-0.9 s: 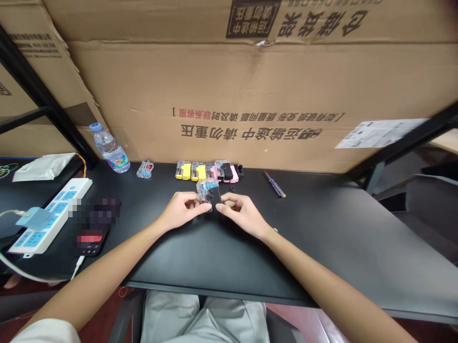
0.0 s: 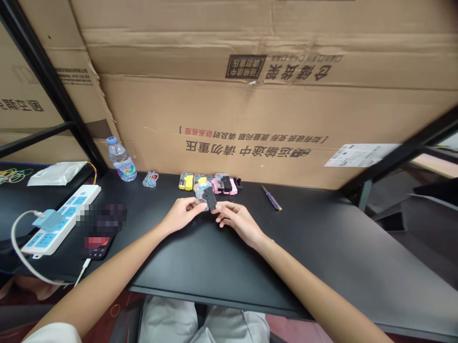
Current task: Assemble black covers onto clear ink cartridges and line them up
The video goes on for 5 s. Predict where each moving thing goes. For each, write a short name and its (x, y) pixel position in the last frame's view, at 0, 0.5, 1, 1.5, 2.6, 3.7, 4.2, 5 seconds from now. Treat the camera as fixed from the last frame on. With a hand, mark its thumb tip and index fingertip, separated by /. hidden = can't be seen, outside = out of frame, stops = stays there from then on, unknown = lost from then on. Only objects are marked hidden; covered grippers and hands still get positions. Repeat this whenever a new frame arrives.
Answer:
clear cartridge with black cover: (205, 196) (204, 190) (209, 182) stops
clear ink cartridge: (150, 179) (150, 179) (150, 179) (150, 179) (150, 179) (152, 178) (183, 200) (176, 198)
black cartridge cover: (238, 183) (238, 183) (238, 183) (238, 183) (238, 183) (254, 187) (223, 205) (207, 215)
left hand: (209, 204)/(199, 215) (203, 197)/(198, 209) (202, 204)/(202, 206) (199, 209)/(201, 214) (199, 211)/(199, 215) (168, 188)/(161, 181) (193, 201)/(188, 204) (210, 227)/(210, 205)
right hand: (215, 205)/(213, 208) (208, 199)/(207, 206) (211, 186)/(208, 192) (212, 192)/(210, 193) (213, 193)/(207, 193) (251, 189)/(257, 191) (222, 205)/(222, 190) (238, 196)/(239, 201)

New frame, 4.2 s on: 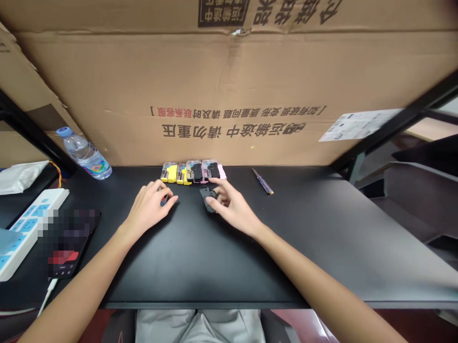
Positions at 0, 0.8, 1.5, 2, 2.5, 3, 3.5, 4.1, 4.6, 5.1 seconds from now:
black cartridge cover: (208, 198) (192, 211) (191, 209) (194, 211) (194, 210) (191, 208) (191, 208) (191, 211) (194, 212) (193, 205)
small black ring: (219, 193) (219, 193) (199, 205) hidden hidden hidden hidden hidden hidden hidden
left hand: (176, 196)/(171, 200) (196, 224)/(195, 199) (192, 220)/(193, 197) (194, 223)/(196, 201) (194, 221)/(197, 197) (190, 221)/(192, 198) (189, 218)/(193, 197) (187, 219)/(197, 201) (191, 221)/(201, 199) (196, 219)/(194, 191)
right hand: (207, 199)/(207, 181) (226, 186)/(228, 190) (199, 207)/(200, 207) (195, 209)/(207, 209) (197, 205)/(202, 207) (218, 194)/(218, 193) (216, 199)/(213, 202) (196, 207)/(196, 202) (198, 208)/(201, 192) (192, 213)/(192, 196)

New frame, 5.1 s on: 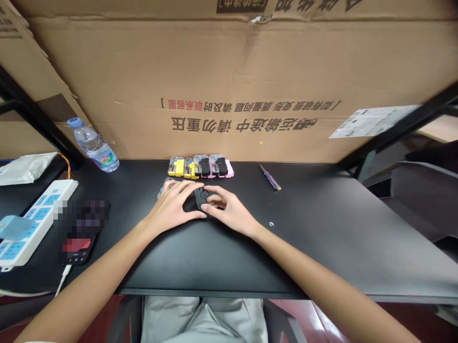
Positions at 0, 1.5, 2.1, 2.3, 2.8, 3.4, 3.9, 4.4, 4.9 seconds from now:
clear ink cartridge: (164, 188) (193, 197) (195, 197) (194, 197) (194, 197) (200, 195) (204, 209) (201, 182) (199, 174)
black cartridge cover: (201, 198) (217, 189) (212, 197) (212, 197) (210, 198) (214, 194) (211, 202) (207, 189) (212, 182)
left hand: (204, 212)/(202, 185) (198, 208)/(197, 192) (199, 206)/(192, 201) (199, 205)/(195, 199) (199, 205)/(193, 201) (198, 198)/(197, 178) (196, 201)/(205, 186) (199, 192)/(194, 199) (196, 190)/(192, 194)
right hand: (201, 206)/(200, 189) (215, 192)/(216, 190) (207, 205)/(215, 199) (207, 206)/(218, 201) (207, 205)/(217, 201) (213, 194)/(215, 194) (209, 195)/(204, 200) (206, 201)/(209, 199) (214, 190)/(216, 191)

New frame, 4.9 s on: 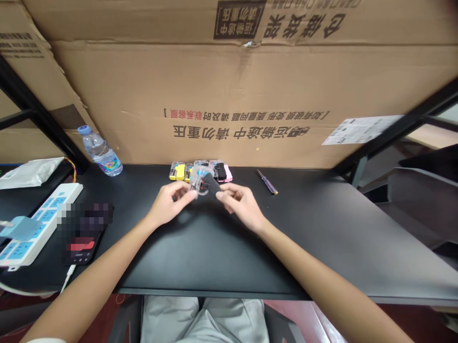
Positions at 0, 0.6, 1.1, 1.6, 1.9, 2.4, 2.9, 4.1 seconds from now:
clear ink cartridge: (200, 177) (203, 189) (199, 176) (203, 185) (202, 183) (203, 187) (206, 181) (182, 170)
black cartridge cover: (213, 185) (210, 194) (218, 181) (212, 189) (217, 186) (211, 191) (212, 187) (188, 171)
left hand: (197, 193)/(194, 197) (202, 198)/(197, 204) (193, 188)/(191, 193) (199, 198)/(196, 203) (197, 197)/(193, 201) (203, 205)/(198, 209) (201, 195)/(200, 198) (180, 186)/(175, 168)
right hand: (214, 193)/(216, 194) (208, 203)/(217, 205) (216, 190)/(218, 191) (213, 198)/(215, 199) (215, 196)/(218, 198) (209, 204)/(217, 207) (204, 199)/(210, 207) (222, 187)/(225, 168)

